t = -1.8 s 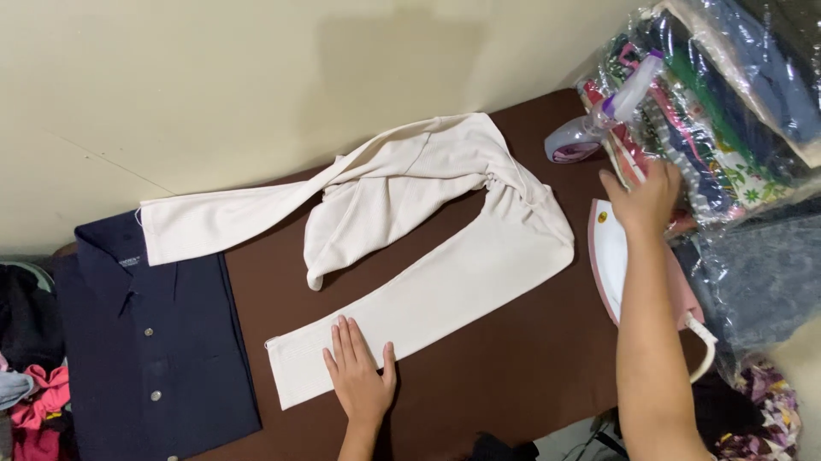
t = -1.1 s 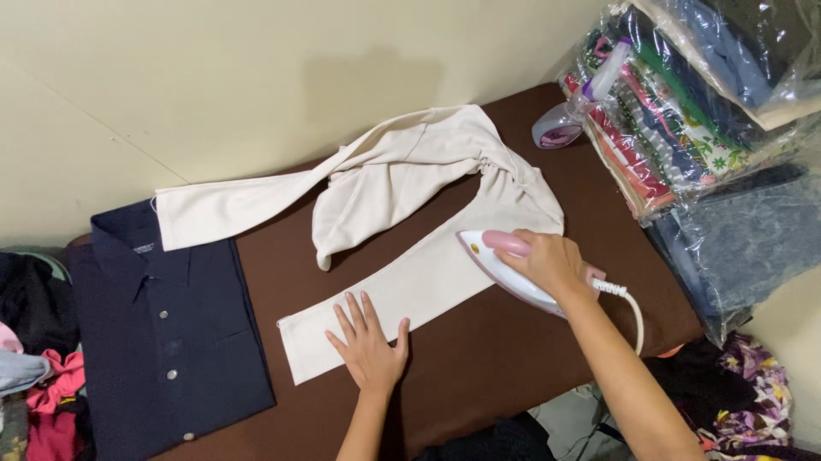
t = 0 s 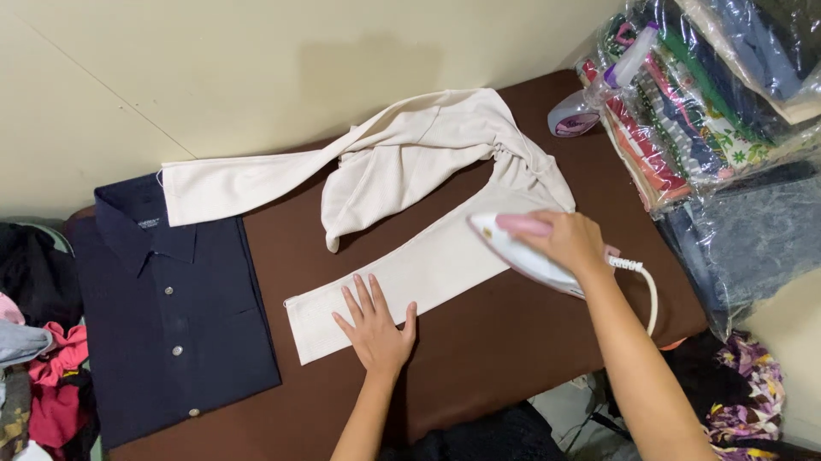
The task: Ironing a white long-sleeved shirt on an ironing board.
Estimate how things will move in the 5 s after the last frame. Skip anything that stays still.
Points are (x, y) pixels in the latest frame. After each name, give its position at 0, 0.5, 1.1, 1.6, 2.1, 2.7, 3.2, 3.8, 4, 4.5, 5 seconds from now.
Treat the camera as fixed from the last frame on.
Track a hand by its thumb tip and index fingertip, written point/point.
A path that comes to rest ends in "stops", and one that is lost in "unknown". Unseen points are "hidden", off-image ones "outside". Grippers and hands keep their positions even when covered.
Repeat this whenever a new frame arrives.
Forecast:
pink and white iron: (541, 251) (524, 241) (494, 250) (472, 253) (464, 261) (445, 264) (430, 268) (416, 282) (397, 285) (367, 294) (359, 286)
left hand: (412, 304)/(368, 276) (411, 305)/(367, 277) (411, 306)/(366, 278) (408, 306)/(364, 279) (390, 303)/(358, 281) (352, 317)/(312, 299) (342, 320)/(311, 301) (330, 340)/(294, 325) (328, 343)/(294, 329) stops
right hand: (513, 237)/(530, 217) (491, 230)/(507, 212) (458, 249)/(472, 235) (443, 225)/(456, 232) (444, 246)/(458, 253) (423, 246)/(428, 251) (405, 254)/(414, 256) (392, 267)/(406, 272) (370, 265)/(382, 269) (336, 272)/(351, 276) (327, 263)/(343, 271)

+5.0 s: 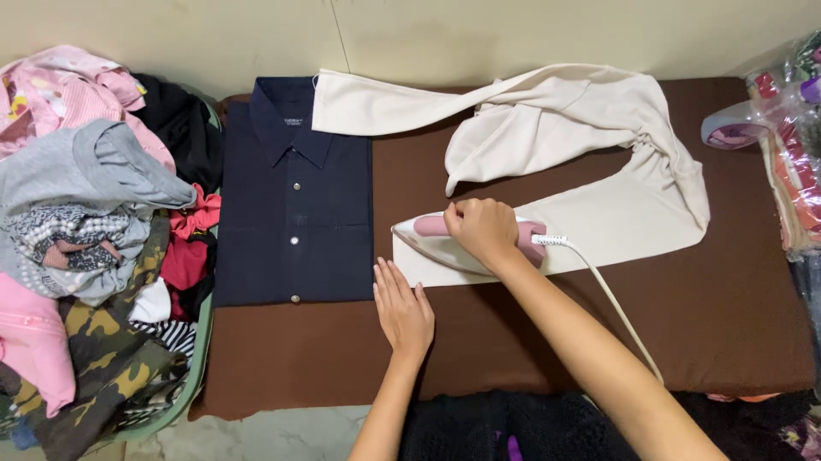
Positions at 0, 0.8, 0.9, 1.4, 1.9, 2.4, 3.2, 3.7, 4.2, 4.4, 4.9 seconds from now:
pink and white iron: (470, 238) (472, 258) (471, 250) (477, 262) (483, 253) (482, 256) (484, 260) (485, 257) (529, 257) (550, 260) (603, 250)
left hand: (417, 284)/(388, 263) (390, 291)/(382, 270) (388, 291)/(378, 272) (387, 291)/(374, 270) (400, 286)/(376, 271) (408, 286)/(379, 272) (394, 292)/(380, 273) (390, 293)/(380, 274) (422, 263)/(420, 238) (456, 259)/(437, 229) (466, 263)/(440, 231)
right hand: (450, 206)/(458, 219) (448, 240)/(456, 245) (449, 224)/(456, 233) (455, 248)/(463, 255) (465, 228)/(469, 239) (459, 233)/(467, 244) (459, 238)/(467, 246) (463, 233)/(472, 246) (512, 229)/(515, 237) (534, 236)/(539, 243) (595, 222)/(594, 232)

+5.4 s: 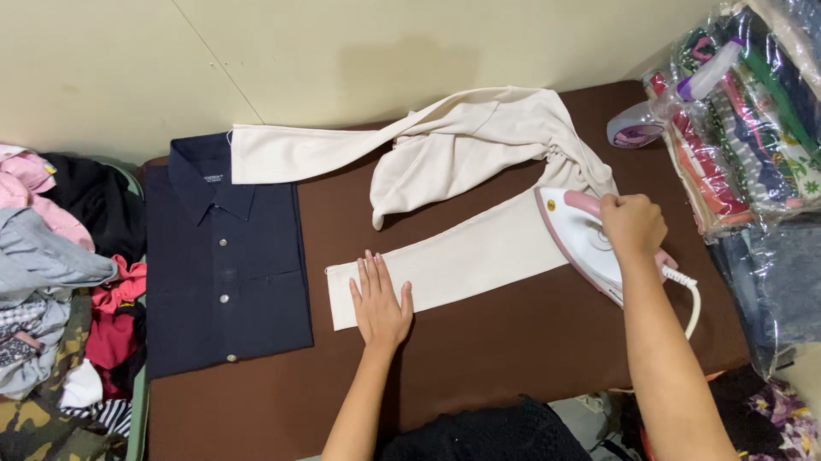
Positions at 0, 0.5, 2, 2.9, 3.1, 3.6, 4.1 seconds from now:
pink and white iron: (603, 242) (567, 239) (457, 247) (403, 258) (401, 261) (425, 270) (585, 243)
left hand: (406, 283)/(375, 255) (406, 281)/(375, 255) (396, 302)/(356, 278) (388, 316)/(342, 300) (378, 322)/(335, 309) (370, 312)/(339, 290) (415, 290)/(375, 267)
right hand: (610, 197)/(611, 207) (558, 214)/(558, 218) (435, 226)/(443, 233) (376, 239)/(384, 243) (372, 234)/(385, 241) (400, 245)/(413, 253) (581, 200)/(585, 208)

